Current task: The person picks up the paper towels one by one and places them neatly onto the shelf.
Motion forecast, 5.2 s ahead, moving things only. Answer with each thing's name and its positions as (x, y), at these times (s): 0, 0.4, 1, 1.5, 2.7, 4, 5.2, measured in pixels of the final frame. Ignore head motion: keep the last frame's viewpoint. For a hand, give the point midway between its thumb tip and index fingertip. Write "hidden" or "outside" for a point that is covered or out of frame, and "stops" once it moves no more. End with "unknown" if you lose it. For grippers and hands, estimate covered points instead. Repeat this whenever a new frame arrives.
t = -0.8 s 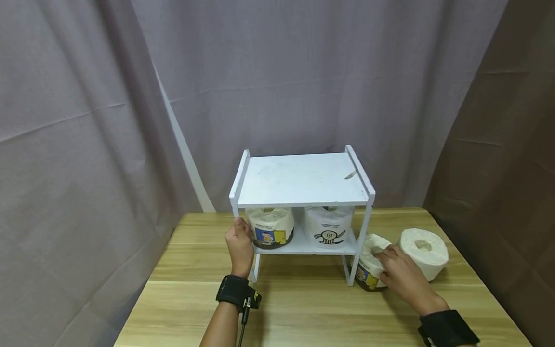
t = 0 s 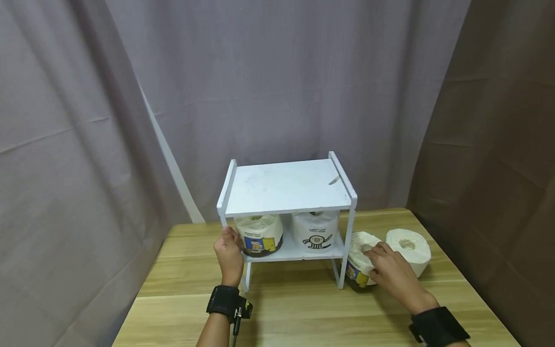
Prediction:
paper roll with blue and yellow label: (363, 260) (365, 259) (367, 254) (367, 251) (370, 245) (374, 233) (379, 223)
right hand: (377, 260) (380, 259) (380, 256) (380, 254) (382, 248) (388, 235) (393, 227)

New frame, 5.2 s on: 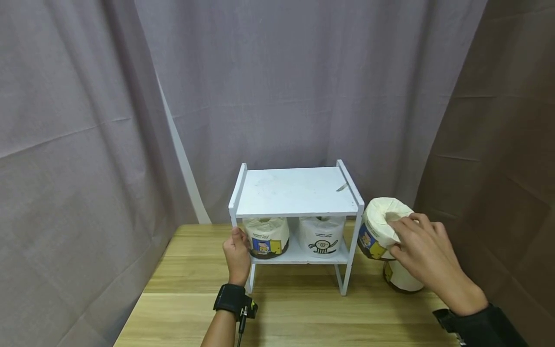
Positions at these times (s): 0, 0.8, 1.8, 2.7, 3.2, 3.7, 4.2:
paper roll with blue and yellow label: (384, 229) (388, 220) (391, 205) (394, 194) (397, 190) (402, 183) (401, 180)
right hand: (398, 234) (402, 225) (408, 212) (409, 201) (413, 196) (419, 191) (420, 188)

